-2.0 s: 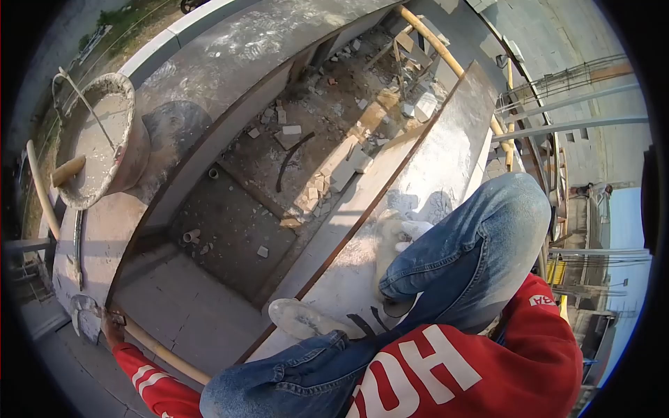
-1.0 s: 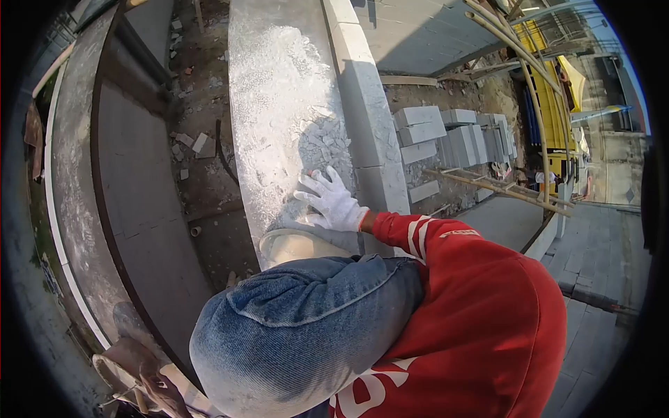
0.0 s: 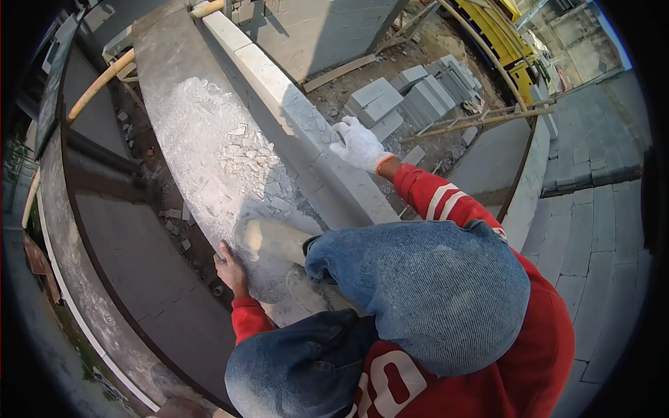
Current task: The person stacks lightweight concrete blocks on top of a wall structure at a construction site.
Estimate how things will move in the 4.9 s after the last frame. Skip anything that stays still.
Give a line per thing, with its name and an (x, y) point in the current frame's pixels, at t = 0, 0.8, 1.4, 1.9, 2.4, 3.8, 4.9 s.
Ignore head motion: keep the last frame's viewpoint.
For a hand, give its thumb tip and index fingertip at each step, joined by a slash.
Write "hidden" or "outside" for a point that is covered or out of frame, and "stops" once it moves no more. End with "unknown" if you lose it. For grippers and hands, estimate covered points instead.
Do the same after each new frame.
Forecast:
pile of concrete chips: (254, 167) (254, 167) (263, 183) (231, 272) hidden (170, 188) hidden
left hand: (223, 243)/(215, 251) (218, 245)/(214, 255) (204, 268)/(206, 265) (284, 256)/(269, 248) (320, 217)/(309, 190) (201, 180)/(176, 176) (282, 210)/(270, 185)
right hand: (337, 147)/(339, 129) (326, 158)/(310, 127) (241, 162)/(231, 140) (233, 248)/(217, 234) (372, 148)/(374, 146) (332, 199)/(335, 195) (425, 149)/(425, 138)

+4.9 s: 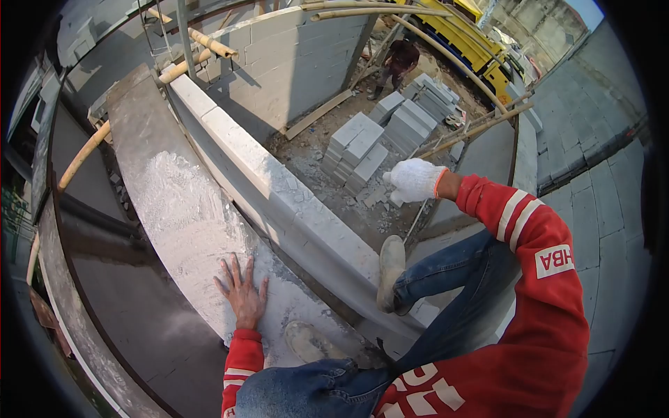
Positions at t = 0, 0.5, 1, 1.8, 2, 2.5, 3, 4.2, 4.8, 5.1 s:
white lightweight concrete block: hidden hidden hidden (373, 120) (373, 120) (373, 120) (373, 120) (352, 144) (373, 155) (372, 138)
left hand: (261, 279)/(245, 257) (253, 263)/(235, 241) (156, 256)/(137, 253) (321, 304)/(318, 292) (321, 304)/(318, 293) (315, 300)/(312, 288) (269, 238)/(264, 220) (305, 167)/(322, 180) (369, 163)/(379, 169) (370, 149)/(390, 146)
right hand: (396, 196)/(395, 182) (386, 173)/(397, 160) (403, 164)/(413, 154) (356, 208)/(364, 198) (358, 231)/(366, 222) (357, 238)/(365, 229) (368, 189)/(377, 191) (350, 136)/(386, 145) (408, 135)/(434, 140) (425, 103)/(454, 104)

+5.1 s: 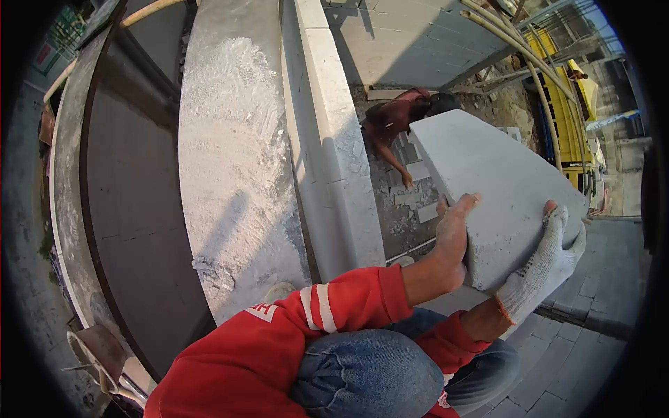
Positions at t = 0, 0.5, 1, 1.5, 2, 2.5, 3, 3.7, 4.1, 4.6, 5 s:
white lightweight concrete block: (497, 193) (313, 199) (237, 155) (298, 166) (242, 174) (226, 138) (226, 138) (226, 138) (226, 138) (226, 138) hidden
white lightweight concrete block: hidden hidden hidden hidden hidden (423, 145) (426, 136) hidden hidden (288, 158) (203, 132)
left hand: (479, 194)/(489, 200) (299, 237)/(346, 193) (199, 212)/(214, 192) (194, 65)/(183, 73) (131, 156)/(118, 170) (188, 165)/(161, 148) (273, 233)/(256, 211) (439, 198)/(378, 217) (456, 303)/(428, 313) (97, 126)/(102, 152) (100, 101)/(97, 118)
right hand: (559, 202)/(568, 216) (550, 221)/(555, 171) (405, 220)/(472, 149) (418, 246)/(436, 200) (360, 143)/(343, 140) (438, 151)/(472, 171) (453, 95)/(467, 105) unknown

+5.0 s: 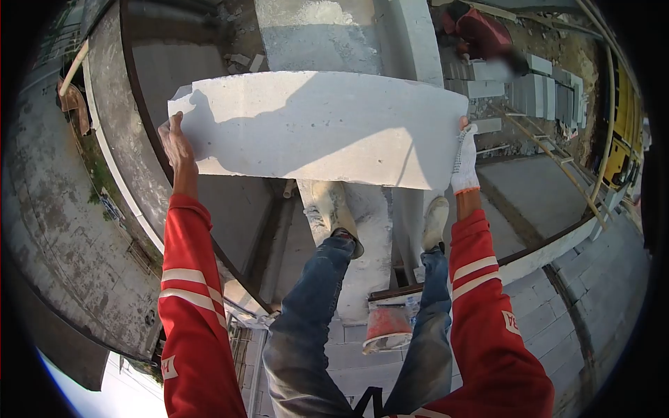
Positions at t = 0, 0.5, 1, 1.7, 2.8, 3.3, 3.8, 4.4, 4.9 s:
white lightweight concrete block: (319, 131) (319, 132) (325, 112) (315, 100) (315, 100) (315, 100) hidden hidden hidden
white lightweight concrete block: hidden hidden hidden (511, 98) (574, 320) (446, 209) (313, 121) (329, 107) (312, 101)
left hand: (178, 114)/(175, 122) (183, 128)/(194, 126) (198, 138)/(193, 142) (404, 122)/(351, 80) (492, 240)/(477, 246) (258, 196)/(245, 208) (151, 126)/(150, 152) (232, 110)/(172, 99) (458, 127)/(396, 61)
right hand: (465, 117)/(443, 119) (450, 131)/(425, 132) (454, 111)/(451, 119) (553, 116)/(551, 138) unknown

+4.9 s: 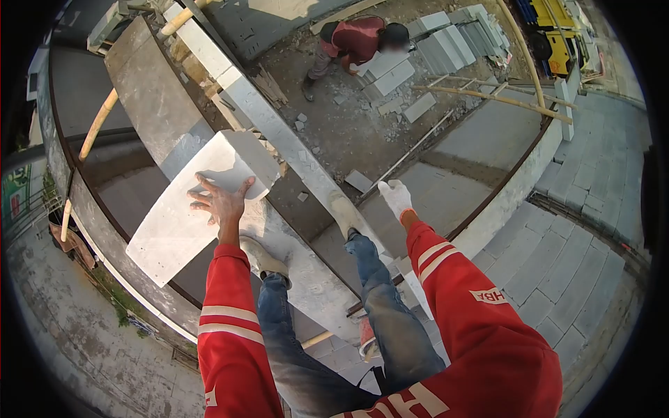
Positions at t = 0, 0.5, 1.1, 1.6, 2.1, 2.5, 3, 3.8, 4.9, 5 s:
white lightweight concrete block: (371, 63) (371, 63) (360, 113) (408, 164) (534, 332) (230, 272) (185, 225) (185, 208) stops
white lightweight concrete block: hidden hidden hidden hidden hidden hidden hidden (376, 60) (351, 96) (348, 98)
left hand: (253, 182)/(196, 176) (249, 185)/(193, 179) (251, 186)/(195, 178) (260, 183)/(212, 174) (372, 240)/(392, 228) (164, 283)/(186, 291) (121, 267)/(138, 270) (205, 214)/(154, 217) (200, 218)/(147, 220) (203, 217)/(149, 220)
right hand: (378, 184)/(388, 183) (412, 140)/(432, 143) (380, 99)/(418, 112) (429, 180)/(470, 140) unknown

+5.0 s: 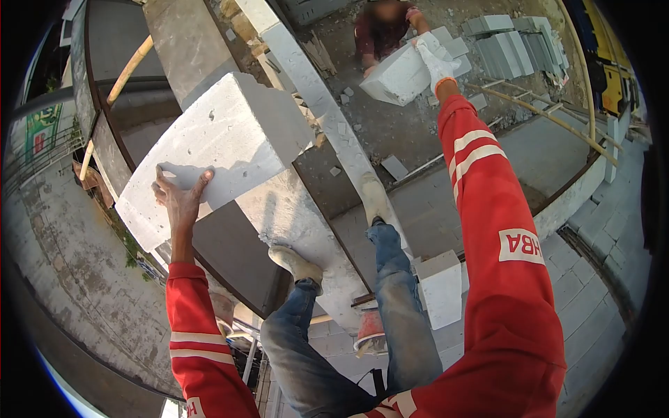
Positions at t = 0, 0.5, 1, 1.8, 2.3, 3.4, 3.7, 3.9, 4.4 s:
white lightweight concrete block: (402, 73) (339, 71) (389, 117) (440, 302) (290, 203) (289, 189) stops
white lightweight concrete block: hidden hidden hidden hidden hidden (462, 40) (462, 40) (462, 40) (433, 58)
left hand: (214, 176)/(156, 170) (221, 171)/(161, 168) (223, 169)/(166, 165) (310, 267)/(328, 264) (210, 228)/(214, 233) (240, 111)/(197, 112) (237, 114)/(194, 114) unknown
right hand: (412, 46)/(458, 59) (350, 35)/(388, 47) (425, 107)/(433, 103) (589, 346)/(589, 281) (352, 137)/(351, 133) (411, 203)/(418, 203) (465, 147)/(475, 150) (477, 122)/(489, 133) (486, 54)/(480, 75)

